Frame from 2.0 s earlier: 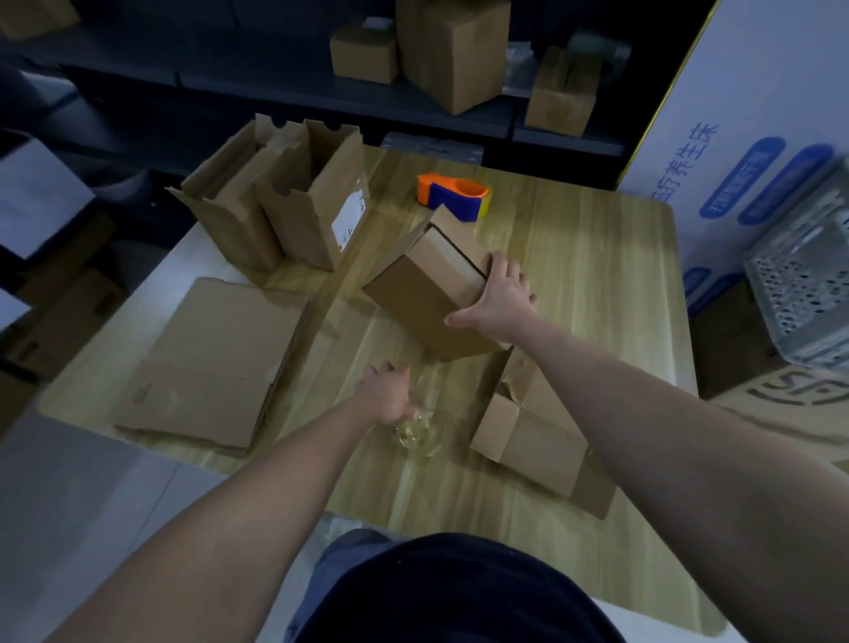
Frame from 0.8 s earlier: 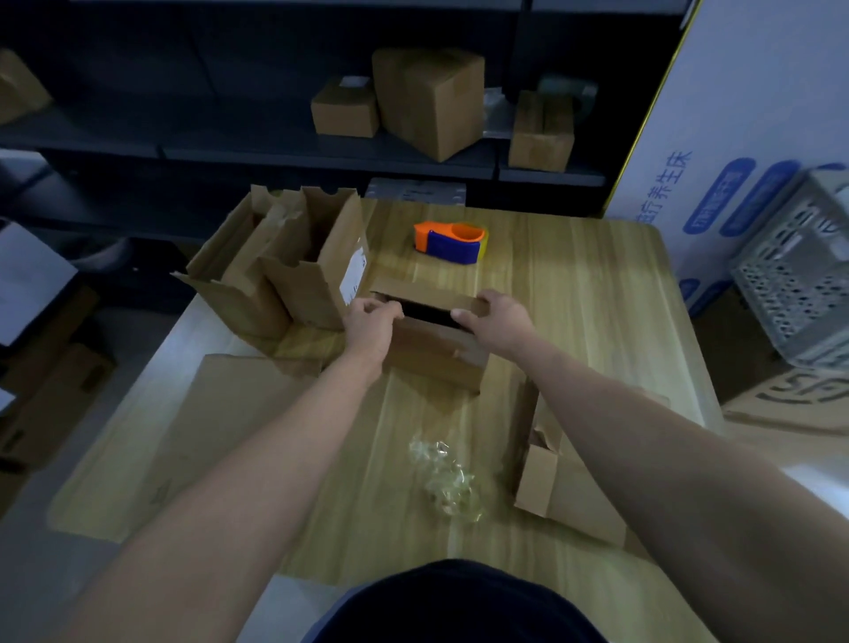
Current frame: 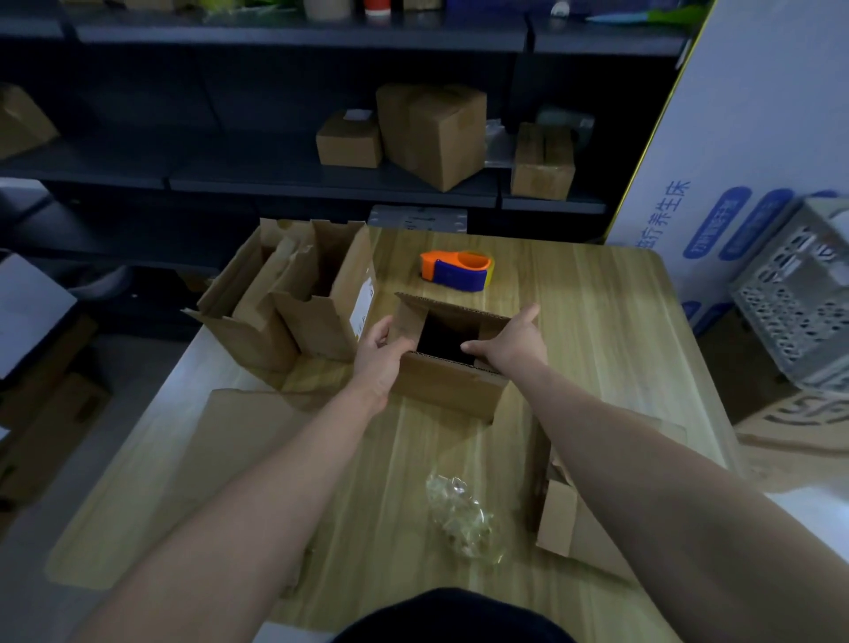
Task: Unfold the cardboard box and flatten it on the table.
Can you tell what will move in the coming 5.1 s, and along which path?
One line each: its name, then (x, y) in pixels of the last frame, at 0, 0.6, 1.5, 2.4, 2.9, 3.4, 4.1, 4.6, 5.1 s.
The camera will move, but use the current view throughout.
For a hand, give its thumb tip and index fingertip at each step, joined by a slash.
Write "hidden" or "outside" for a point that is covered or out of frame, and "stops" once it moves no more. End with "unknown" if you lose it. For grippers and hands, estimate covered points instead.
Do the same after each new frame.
small plain cardboard box: (447, 355) (447, 349) (455, 346) (448, 384) (448, 385) (449, 380) (427, 391) (427, 377) (420, 400)
left hand: (412, 341)/(393, 314) (407, 350)/(384, 327) (406, 308)/(417, 306) (429, 394)/(419, 343) (425, 396)/(421, 343) (424, 387)/(408, 348) (393, 397)/(390, 367) (391, 374)/(365, 360) (373, 375)/(357, 376)
right hand: (462, 346)/(520, 311) (499, 342)/(499, 339) (464, 393)/(458, 364) (465, 391)/(489, 343) (462, 406)/(483, 347) (466, 401)/(496, 354) (462, 402)/(476, 383) (467, 375)/(479, 367) (488, 366)/(489, 374)

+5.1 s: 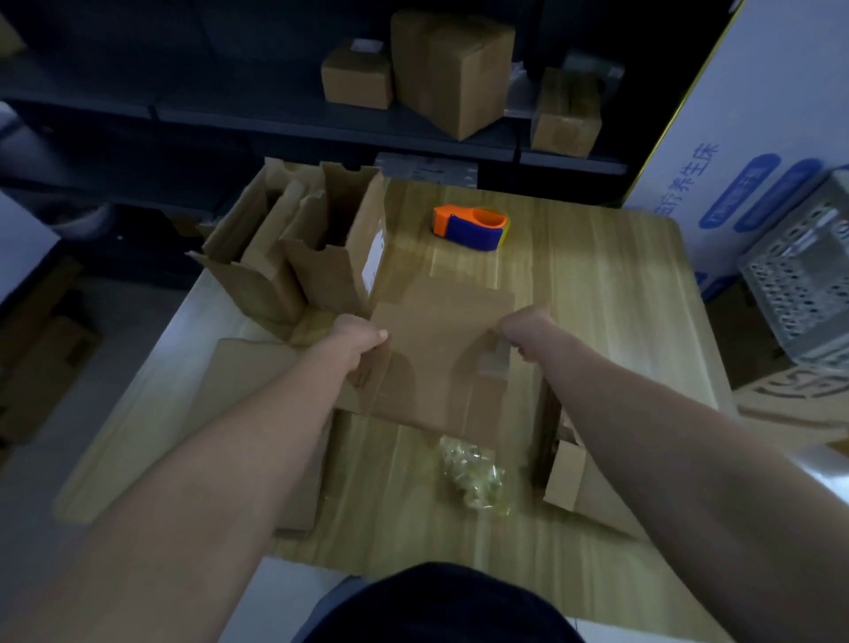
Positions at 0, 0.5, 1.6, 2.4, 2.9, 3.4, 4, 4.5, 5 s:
small plain cardboard box: (435, 358) (285, 431) (267, 437) stops
cardboard box with white label: (338, 241) (338, 241) (368, 246) (452, 313) (458, 321) stops
left hand: (386, 331)/(369, 331) (225, 414)/(211, 413) (310, 316)/(297, 286) (412, 285)/(400, 259) (415, 288)/(413, 277) (410, 284)/(407, 285) (414, 281)/(411, 286) (413, 273)/(402, 280) (414, 281)/(410, 283)
right hand: (505, 326)/(507, 335) (383, 298)/(383, 279) (376, 239)/(381, 240) (496, 277)/(526, 263) (439, 312)/(466, 246) stops

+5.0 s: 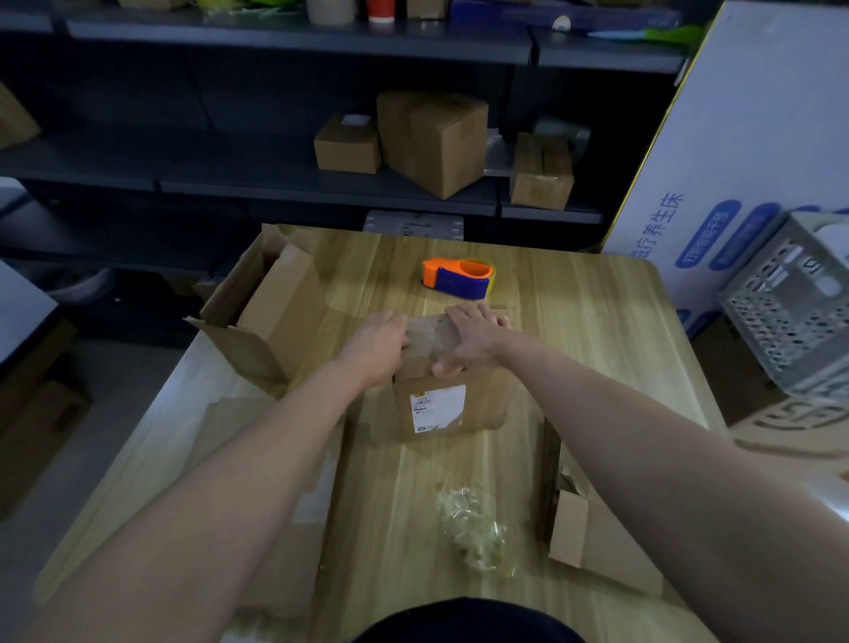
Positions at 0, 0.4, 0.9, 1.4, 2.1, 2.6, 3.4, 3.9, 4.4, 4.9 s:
cardboard box with white label: (452, 374) (451, 373) (447, 369) (452, 374) (454, 355) (494, 369) (470, 338) (499, 319) (509, 355) (476, 365)
strip of clear packing tape: hidden hidden hidden hidden hidden (439, 331) (415, 312) (431, 360) (468, 517) (458, 518)
left hand: (405, 335)/(401, 338) (418, 330)/(415, 334) (380, 304)/(369, 321) (391, 393)/(395, 382) (380, 342)/(369, 339) (425, 334)/(432, 334) (417, 314)/(406, 313) (424, 369)/(419, 355) (455, 531)/(459, 511) (426, 492)/(439, 486)
right hand: (432, 369)/(450, 303) (432, 370)/(450, 303) (433, 365)/(448, 302) (423, 393)/(410, 307) (468, 362)/(473, 293) (482, 393)/(488, 303) (478, 376)/(487, 284) (506, 356)/(541, 273) (519, 391)/(547, 303) (490, 405)/(510, 310)

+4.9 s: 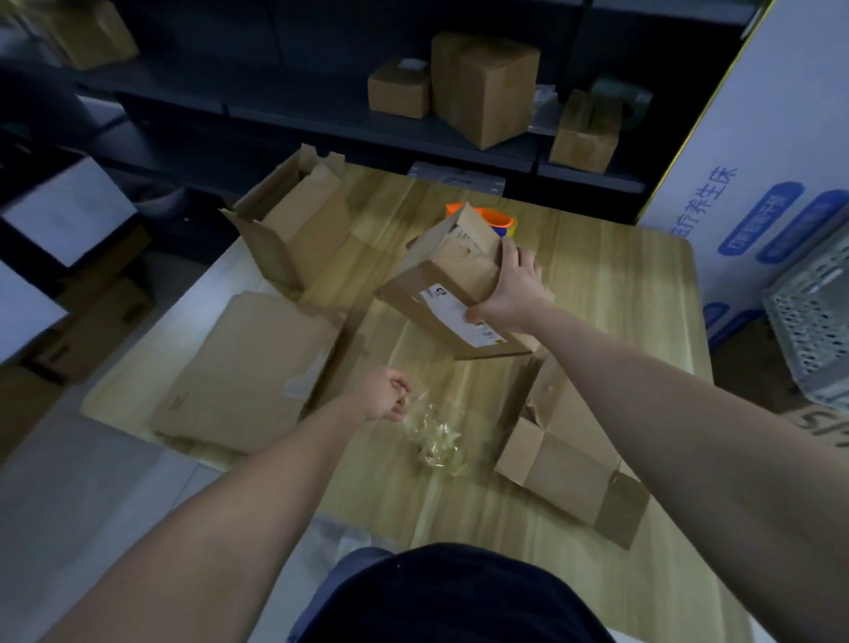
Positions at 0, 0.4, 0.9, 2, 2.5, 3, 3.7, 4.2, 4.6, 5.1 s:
cardboard box with white label: (458, 282) (452, 292) (448, 288) (436, 274) (442, 266) (438, 268) (431, 259) (439, 262) (444, 262) (457, 266)
left hand: (396, 391)/(409, 391) (415, 414)/(425, 412) (397, 364)/(400, 351) (384, 246)/(393, 243) (391, 276)/(387, 236) (407, 270)/(384, 230) (383, 239)/(377, 235) (362, 219)/(366, 223) (342, 190)/(393, 226) (414, 222)/(419, 266)
right hand: (463, 319)/(501, 237) (462, 323)/(499, 245) (455, 318)/(493, 239) (461, 275)/(495, 248) (464, 253)/(513, 236) (477, 272)/(498, 253) (469, 243)/(477, 241) (471, 230)/(501, 241) (519, 236)/(524, 248) (542, 239)/(557, 242)

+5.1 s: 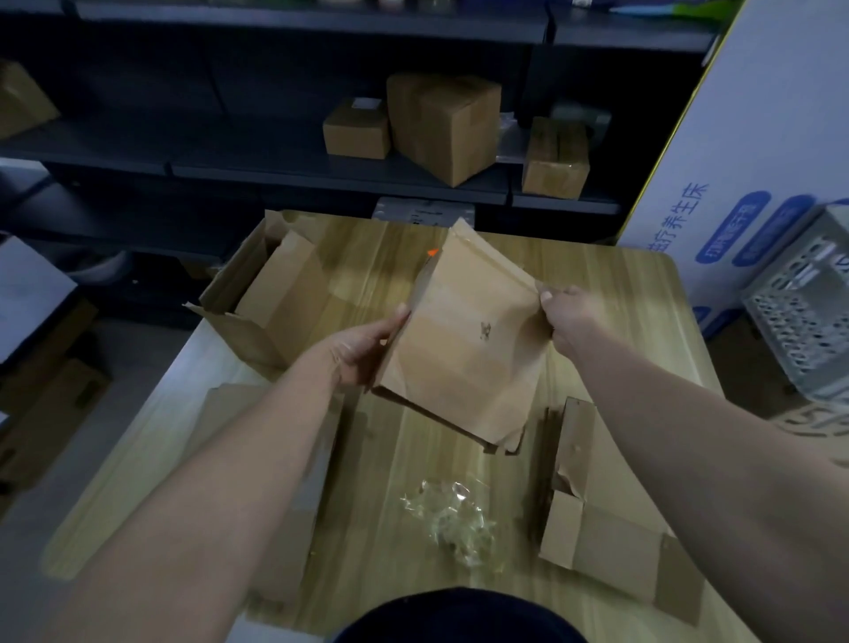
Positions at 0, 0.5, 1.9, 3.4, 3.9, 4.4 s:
cardboard box with white label: (464, 338) (451, 342) (449, 374) stops
left hand: (419, 309)/(424, 345) (383, 331)/(356, 327) (409, 396)/(409, 345) (346, 318)/(358, 303) (195, 299)/(217, 293) (221, 337)/(196, 317)
right hand: (546, 293)/(558, 291) (519, 297)/(533, 292) (478, 406)/(493, 348) (389, 304)/(392, 290) (238, 340)/(228, 291) (261, 242)/(259, 254)

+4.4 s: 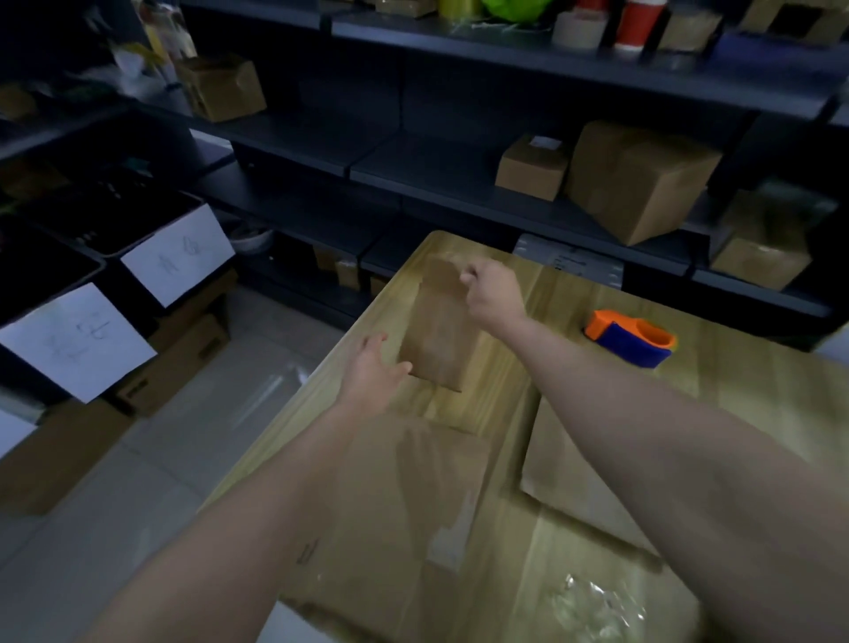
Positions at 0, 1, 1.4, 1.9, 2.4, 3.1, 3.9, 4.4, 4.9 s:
plain cardboard box with notched flaps: (438, 321) (656, 444) (644, 410) (653, 412) (658, 451) (661, 465) stops
left hand: (407, 359)/(383, 331) (712, 391)/(634, 324) (619, 341)/(596, 381) (622, 346)/(599, 380) (665, 424)/(669, 407) (670, 428)/(667, 427) (660, 426)/(658, 428) (662, 420)/(655, 422) (656, 411)/(638, 414)
right hand: (470, 275)/(466, 287) (711, 380)/(750, 322) (753, 429)/(742, 431) (776, 435)/(758, 418) (730, 425)/(755, 436) (724, 497)/(740, 396) stops

